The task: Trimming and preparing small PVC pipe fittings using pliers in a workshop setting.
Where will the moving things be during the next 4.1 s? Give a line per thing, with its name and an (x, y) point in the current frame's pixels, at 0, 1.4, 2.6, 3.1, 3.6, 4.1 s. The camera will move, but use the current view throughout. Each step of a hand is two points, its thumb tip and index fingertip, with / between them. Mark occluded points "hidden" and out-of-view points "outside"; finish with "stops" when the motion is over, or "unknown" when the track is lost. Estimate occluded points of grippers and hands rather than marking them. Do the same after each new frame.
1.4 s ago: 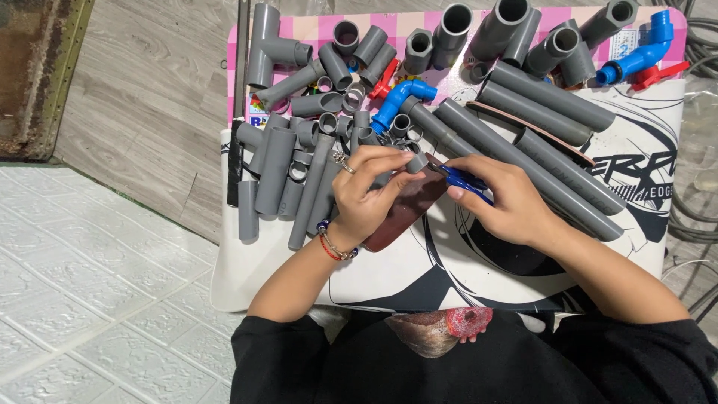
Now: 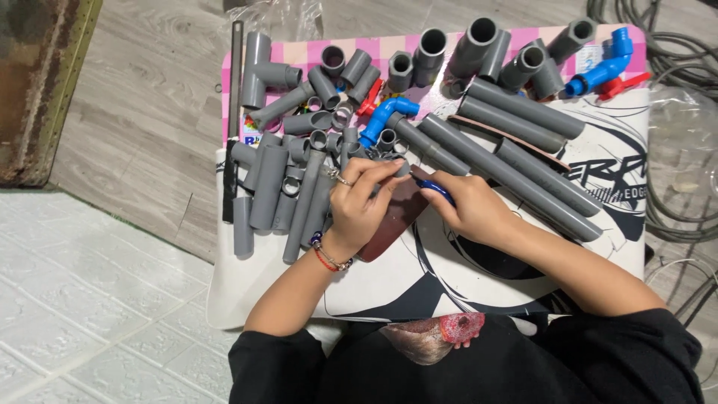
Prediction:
blue-handled cutting pliers: (432, 187) (448, 184) (441, 184) (442, 183) (454, 183) (446, 180)
left hand: (404, 169)/(402, 161) (410, 181)/(391, 169) (408, 181)/(401, 176) (408, 178)/(402, 176) (402, 175)/(389, 150) (400, 178)/(401, 160)
right hand: (426, 189)/(425, 184) (441, 188)/(431, 174) (433, 190)/(429, 172) (434, 190)/(431, 172) (442, 192)/(438, 166) (429, 190)/(442, 152)

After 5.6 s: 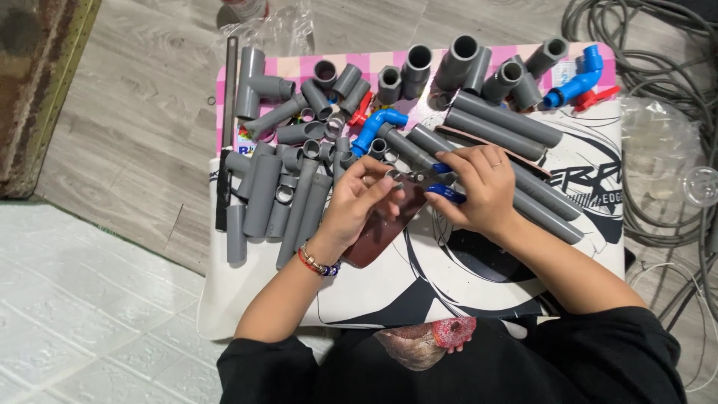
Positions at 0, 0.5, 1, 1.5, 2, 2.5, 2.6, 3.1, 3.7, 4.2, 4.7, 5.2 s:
blue-handled cutting pliers: (439, 181) (442, 182) (438, 180) (442, 178) (437, 179) (438, 178) (438, 179) (437, 180) (437, 181) (434, 181) (430, 187) (426, 196)
left hand: (386, 179)/(388, 170) (388, 180)/(390, 171) (392, 181)/(393, 172) (393, 179)/(393, 166) (406, 190)/(402, 165) (396, 178)/(399, 159) (393, 175)/(397, 155) (385, 175)/(386, 166) (399, 183)/(395, 177) (406, 187)/(399, 183) stops
right hand: (424, 191)/(437, 151) (427, 192)/(440, 153) (425, 190)/(438, 152) (430, 187)/(442, 152) (426, 187)/(439, 153) (426, 188)/(439, 154) (426, 188)/(438, 154) (426, 187)/(438, 154) (423, 190)/(435, 155) (421, 190)/(432, 154) (420, 193)/(430, 167) (414, 196)/(415, 190)

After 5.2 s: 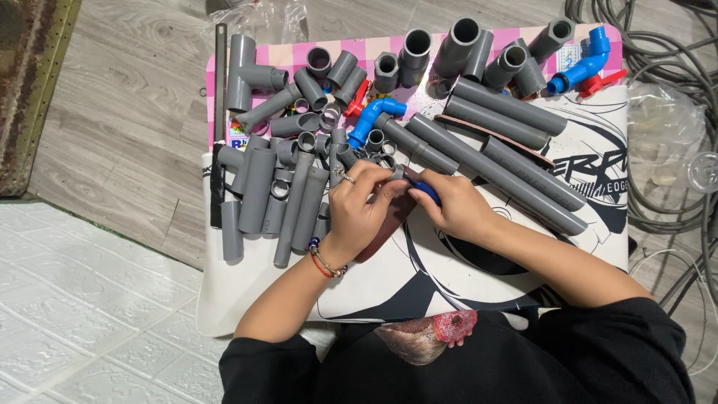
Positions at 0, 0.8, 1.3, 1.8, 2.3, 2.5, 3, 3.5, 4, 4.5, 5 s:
left hand: (406, 179)/(394, 180) (393, 168)/(391, 173) (401, 171)/(392, 178) (396, 172)/(399, 187) (401, 181)/(401, 196) (403, 181)/(410, 193) (404, 177)/(412, 186) (399, 171)/(400, 195) (400, 171)/(401, 194) (408, 180)/(405, 197) (411, 179)/(400, 182)
right hand: (412, 189)/(413, 183) (413, 182)/(416, 186) (409, 188)/(413, 179) (414, 184)/(415, 185) (418, 188)/(421, 192) (417, 189)/(421, 193) (417, 187)/(421, 192) (412, 193)/(416, 188) (414, 189)/(416, 189) (421, 188)/(422, 196) (426, 187)/(427, 216)

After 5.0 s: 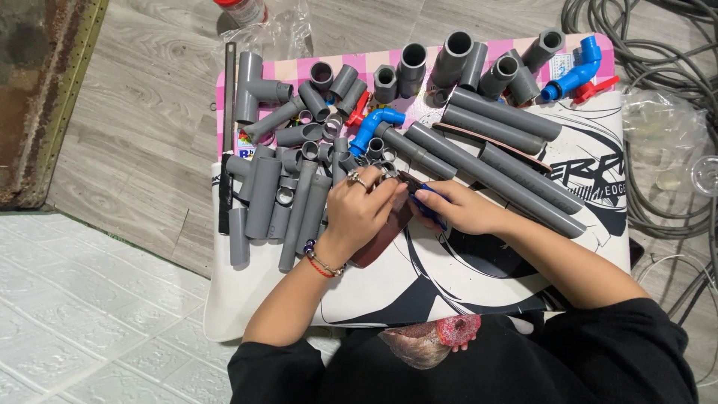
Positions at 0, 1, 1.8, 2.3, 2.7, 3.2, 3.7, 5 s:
blue-handled cutting pliers: (424, 194) (476, 149) (477, 145) (584, 100) (609, 82) (440, 202) (436, 196) (438, 194)
small gray PVC pipe ring: (398, 184) (399, 185) (395, 190) (396, 194) (397, 195) (397, 202) (395, 200) (393, 196)
left hand: (404, 184)/(394, 187) (404, 194)/(404, 197) (409, 197)/(397, 178) (409, 203)/(402, 182) (414, 208)/(403, 185) (413, 221)/(397, 194) (412, 220)/(398, 192) (412, 213)/(397, 187)
right hand: (420, 191)/(422, 219) (489, 133)/(454, 153) (487, 156)/(450, 151) (607, 86)/(581, 73) (640, 73)/(599, 63) (427, 211)/(430, 183) (425, 201)/(435, 174) (425, 200)/(435, 172)

